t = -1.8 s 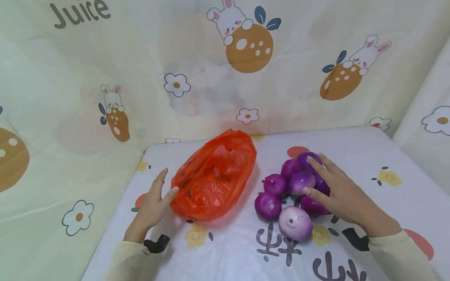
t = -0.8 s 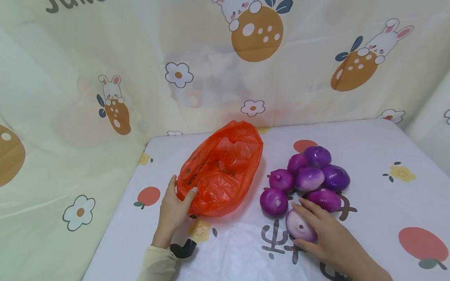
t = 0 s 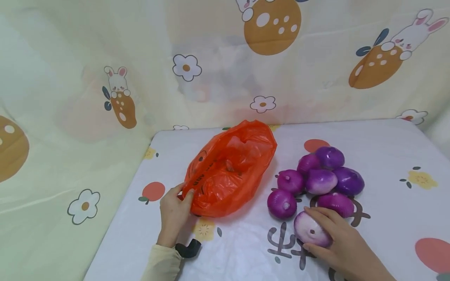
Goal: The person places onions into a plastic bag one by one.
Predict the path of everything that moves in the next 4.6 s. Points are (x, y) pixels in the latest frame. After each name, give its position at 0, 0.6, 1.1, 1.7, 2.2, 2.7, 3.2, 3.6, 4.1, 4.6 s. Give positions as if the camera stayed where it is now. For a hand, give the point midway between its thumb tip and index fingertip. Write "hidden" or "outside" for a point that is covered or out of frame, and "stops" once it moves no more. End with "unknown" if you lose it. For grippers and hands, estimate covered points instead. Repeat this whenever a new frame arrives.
red plastic bag: (229, 170) (234, 172) (235, 173) (231, 174) (232, 175) (234, 175) stops
pale white-purple onion: (312, 229) (301, 206) (283, 183) (254, 171) (244, 173) (239, 179) (233, 189) (232, 196) (231, 201) (231, 202)
right hand: (306, 224) (296, 204) (280, 180) (253, 169) (243, 171) (237, 178) (232, 187) (231, 193) (230, 198) (231, 199)

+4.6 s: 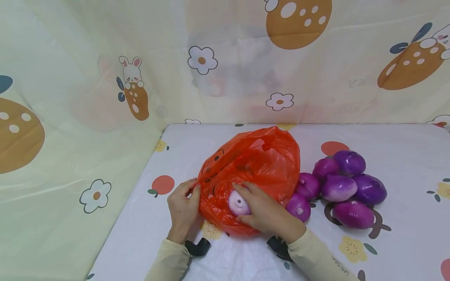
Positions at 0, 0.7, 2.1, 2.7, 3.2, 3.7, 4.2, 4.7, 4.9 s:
round purple onion: (298, 208) (298, 208) (298, 208) (298, 208) (298, 208) (300, 214) (297, 217) stops
right hand: (241, 199) (242, 195) (289, 190) (298, 197) (296, 203) (295, 207) (294, 209) stops

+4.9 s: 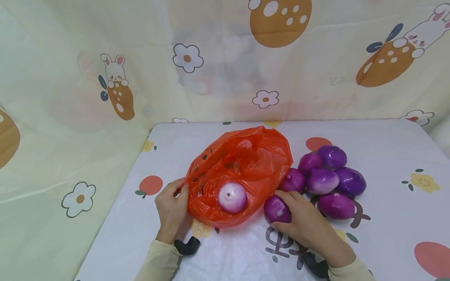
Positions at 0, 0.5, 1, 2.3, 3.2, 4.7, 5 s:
round purple onion: (278, 210) (280, 211) (285, 204) (261, 174) (257, 175) (252, 185) (253, 185)
right hand: (278, 206) (279, 207) (283, 201) (261, 171) (257, 173) (254, 182) (257, 181)

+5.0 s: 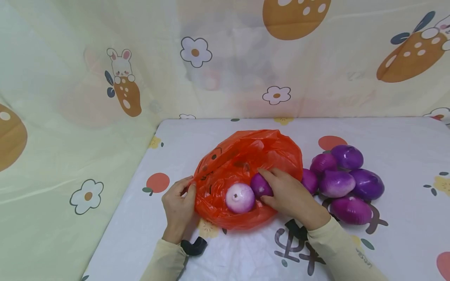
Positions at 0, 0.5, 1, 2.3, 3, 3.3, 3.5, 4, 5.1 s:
purple onion with pale patch: (337, 183) (337, 183) (337, 183) (337, 183) (333, 184) (333, 184) (333, 184) (334, 183) (324, 177)
right hand: (266, 182) (265, 182) (266, 180) (326, 176) (329, 180) (329, 180) (329, 180) (329, 179) (320, 177)

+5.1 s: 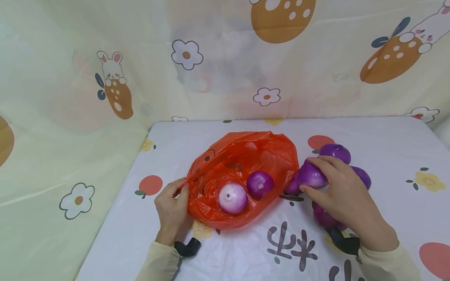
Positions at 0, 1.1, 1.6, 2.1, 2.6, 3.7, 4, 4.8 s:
purple onion with pale patch: (312, 174) (272, 171) (258, 171) (245, 169) (241, 169) stops
right hand: (309, 175) (269, 170) (256, 168) (245, 168) (241, 168) (240, 167) (244, 168) (284, 177)

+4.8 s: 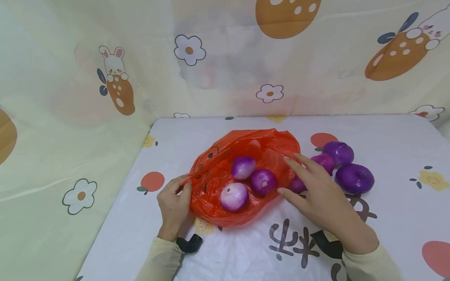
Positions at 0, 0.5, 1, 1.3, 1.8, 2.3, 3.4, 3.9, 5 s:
magenta onion: (333, 209) (333, 209) (333, 209) (333, 209) (331, 212) (331, 213) (327, 211) (324, 207) (308, 195)
right hand: (287, 174) (316, 188) (322, 200) (323, 203) (323, 206) (324, 209) (321, 208) (319, 206) (306, 194)

